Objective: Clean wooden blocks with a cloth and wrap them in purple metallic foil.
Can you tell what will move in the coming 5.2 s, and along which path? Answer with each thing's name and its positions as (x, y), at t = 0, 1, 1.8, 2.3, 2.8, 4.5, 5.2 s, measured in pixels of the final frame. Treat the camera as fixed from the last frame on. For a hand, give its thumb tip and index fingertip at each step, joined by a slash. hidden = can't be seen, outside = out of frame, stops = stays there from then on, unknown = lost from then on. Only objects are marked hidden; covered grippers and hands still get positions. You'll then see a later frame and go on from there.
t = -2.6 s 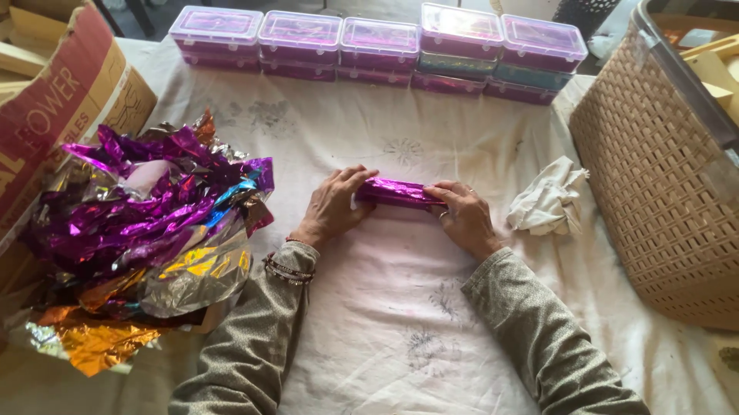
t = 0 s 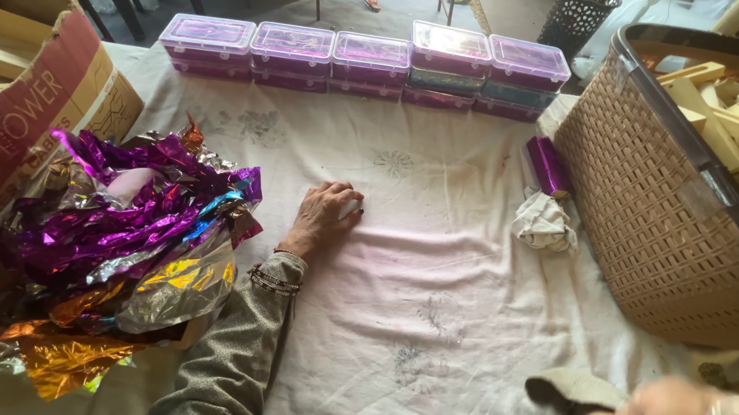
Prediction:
white cleaning cloth: (544, 222) (479, 215) (487, 228) stops
slotted wooden block: hidden hidden hidden hidden hidden (716, 60) (393, 212)
slotted wooden block: hidden hidden hidden hidden hidden outside (377, 191)
left hand: (359, 212)/(360, 198) (360, 210)/(360, 197) (358, 210)/(358, 198) (356, 208)/(358, 194) (357, 209)/(357, 196) (360, 208)/(361, 194) (372, 216)/(363, 182)
right hand: (695, 404)/(668, 359) (470, 232)/(467, 220) (507, 203)/(527, 176) unknown

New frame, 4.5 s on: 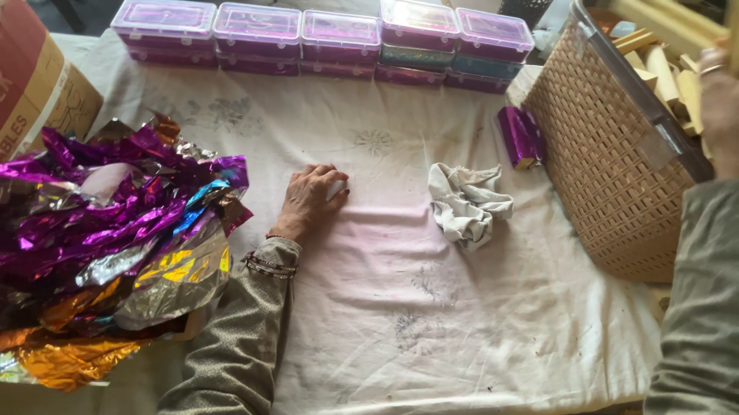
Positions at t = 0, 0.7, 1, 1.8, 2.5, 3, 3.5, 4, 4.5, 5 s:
white cleaning cloth: (468, 204) (468, 204) (458, 203) (459, 209) (462, 203) (462, 206) (456, 192) (424, 183) (389, 193) (438, 173)
slotted wooden block: (672, 28) (378, 194) (384, 204) (325, 159) (339, 159) (382, 182) (401, 196) (397, 200) (404, 195) (397, 190)
slotted wooden block: (695, 14) (361, 174) (352, 172) (287, 159) (301, 160) (307, 155) stops
left hand: (345, 192)/(344, 179) (357, 199)/(345, 167) (360, 205)/(354, 174) (319, 177)/(304, 162) (325, 176)/(319, 160) (357, 199)/(357, 171) (386, 220)/(368, 200) (381, 219)/(366, 201) (379, 216)/(371, 197) (373, 202)/(369, 186)
right hand: (697, 75)/(701, 59) (381, 214)/(386, 163) (432, 223)/(444, 181) (446, 249)/(447, 200) (445, 219)/(454, 194) (444, 242)/(438, 204) (442, 190)/(448, 183) (411, 177)/(421, 172) (385, 201)/(382, 179) (433, 162)/(445, 158)

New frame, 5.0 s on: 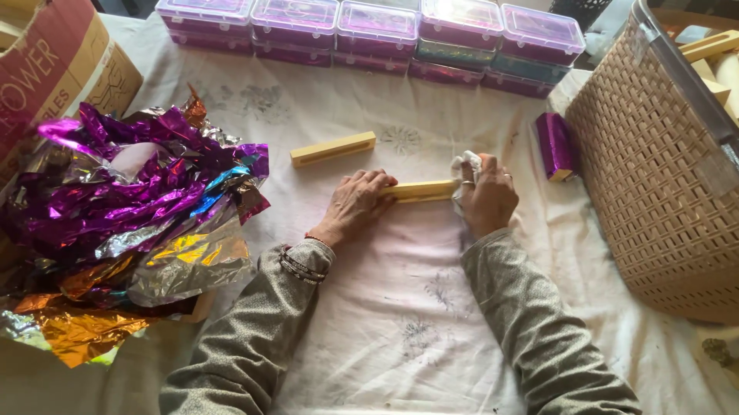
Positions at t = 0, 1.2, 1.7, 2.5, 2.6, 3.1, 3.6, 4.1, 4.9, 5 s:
white cleaning cloth: (465, 176) (463, 178) (421, 183) (471, 160) (446, 169) (468, 177) (424, 185) (403, 183) (403, 182) (414, 186)
slotted wooden block: (420, 190) (415, 191) (404, 197) (395, 168) stops
slotted wooden block: (333, 149) (333, 149) (333, 149) (413, 181) (412, 193) (421, 186) (412, 197) (427, 190) (437, 189) (436, 188)
left hand: (395, 201)/(392, 184) (398, 211)/(384, 191) (395, 211)/(384, 188) (384, 179)/(379, 171) (399, 200)/(390, 185) (394, 198)/(392, 183) (394, 199)/(389, 190) (397, 198)/(391, 193) (399, 207)/(392, 188) (397, 206)/(390, 193)
right hand: (460, 164)/(473, 161) (451, 180)/(458, 170) (418, 185)/(428, 174) (473, 158)/(482, 152) (439, 171)/(450, 161) (466, 170)/(475, 164) (419, 195)/(423, 177) (409, 200)/(412, 178) stops

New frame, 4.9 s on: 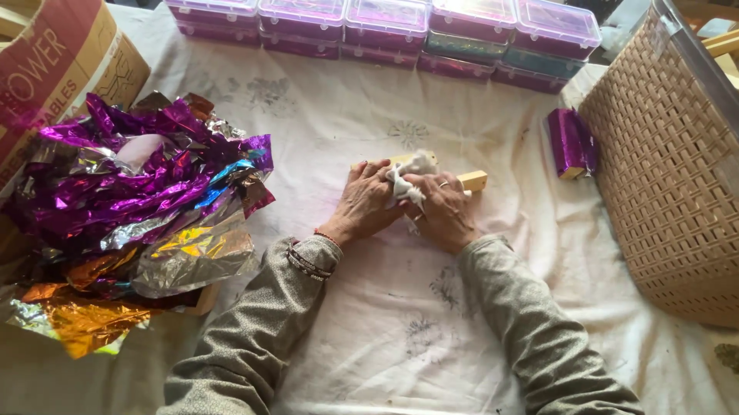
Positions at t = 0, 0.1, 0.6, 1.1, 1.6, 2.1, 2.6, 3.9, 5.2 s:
white cleaning cloth: (411, 179) (422, 183) (453, 166) (472, 170) (434, 170) (515, 179) stops
slotted wooden block: (400, 161) (400, 161) (400, 161) (400, 161) (400, 161) (400, 161) (403, 170) (409, 193) (413, 188)
slotted wooden block: (446, 186) (445, 185) (430, 184) (432, 183) (422, 183) (415, 179) (444, 154) (409, 184) (413, 178)
left hand: (407, 204)/(400, 184) (405, 202)/(398, 190) (407, 205)/(397, 176) (407, 203)/(394, 186) (403, 192)/(394, 184) (370, 169)/(368, 151) (384, 174)/(377, 168) (399, 186)/(389, 175) (402, 195)/(406, 161)
right hand: (417, 195)/(425, 172) (415, 193)/(423, 177) (451, 166)/(464, 153) (473, 164)/(480, 163) (433, 181)/(436, 165) (457, 168)/(478, 139) (463, 169)/(470, 161) (428, 191)/(430, 173) (429, 195)/(425, 167)

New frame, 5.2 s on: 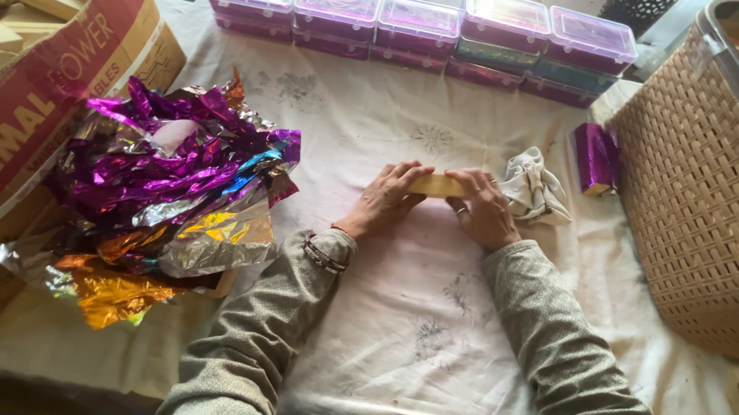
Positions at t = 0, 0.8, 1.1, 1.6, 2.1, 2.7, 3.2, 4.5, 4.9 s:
slotted wooden block: (436, 191) (435, 196) (431, 196) (429, 197) (430, 205) (430, 205) (430, 205) (450, 202) (451, 184)
slotted wooden block: (436, 181) (435, 186) (432, 187) (429, 188) (431, 192) (431, 192) (431, 192) (451, 190) (456, 175)
purple and silver foil sheet: (219, 237) (219, 237) (219, 237) (219, 237) (219, 237) (239, 246) (244, 295) (411, 150) (401, 128)
left hand: (423, 198)/(430, 164) (427, 188)/(429, 172) (343, 148)/(342, 115) (227, 150)/(204, 122) (227, 152)/(204, 123) (223, 150)/(199, 124) (221, 152)/(198, 122) (412, 192)/(416, 180) (401, 177)/(399, 160)
right hand: (450, 199)/(449, 171) (445, 204)/(445, 176) (444, 205)/(449, 177) (441, 207)/(449, 179) (281, 246)/(274, 203) (275, 243)/(273, 246) (319, 303)/(313, 299) (450, 214)/(469, 175) (467, 201)/(486, 186)

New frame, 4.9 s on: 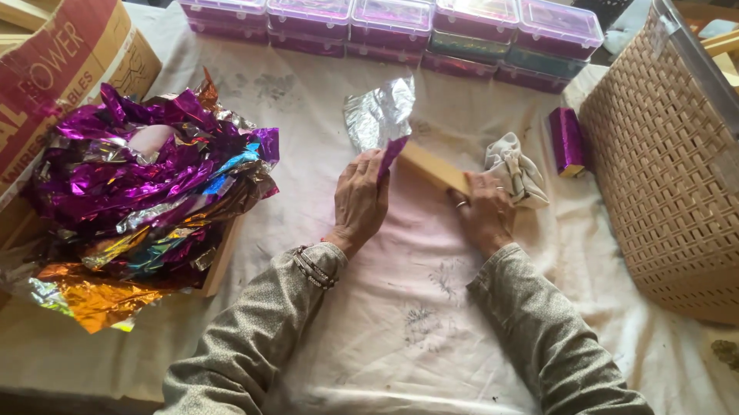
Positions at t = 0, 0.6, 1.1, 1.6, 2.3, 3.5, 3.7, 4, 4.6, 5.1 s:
white cleaning cloth: (514, 171) (514, 171) (514, 171) (536, 170) (579, 181) stops
slotted wooden block: (434, 174) (426, 175) (438, 166) (418, 201) (422, 188) (448, 165) (434, 175) (427, 199) stops
slotted wooden block: (439, 165) (431, 165) (444, 156) (420, 189) (424, 176) (455, 155) (438, 165) (429, 186) stops
purple and silver foil sheet: (382, 121) (425, 165) (431, 174) (433, 164) (433, 164) (434, 145) (432, 152) (427, 148) (430, 141) (430, 152)
left hand: (384, 170)/(382, 153) (432, 236)/(432, 210) (426, 229)/(431, 199) (423, 225)/(423, 183) (417, 221)/(422, 189) (416, 211)/(407, 184) (418, 214)/(406, 197) (401, 193)/(402, 165) (405, 197)/(408, 185) (404, 184)/(401, 187)
right hand: (451, 190)/(468, 175) (447, 190)/(469, 175) (457, 187)/(477, 175) (483, 176)/(499, 163) (443, 206)/(444, 175) (477, 193)/(477, 162) (466, 195)/(464, 166) (453, 207)/(446, 178) (448, 209)/(446, 178) (461, 188)/(455, 188)

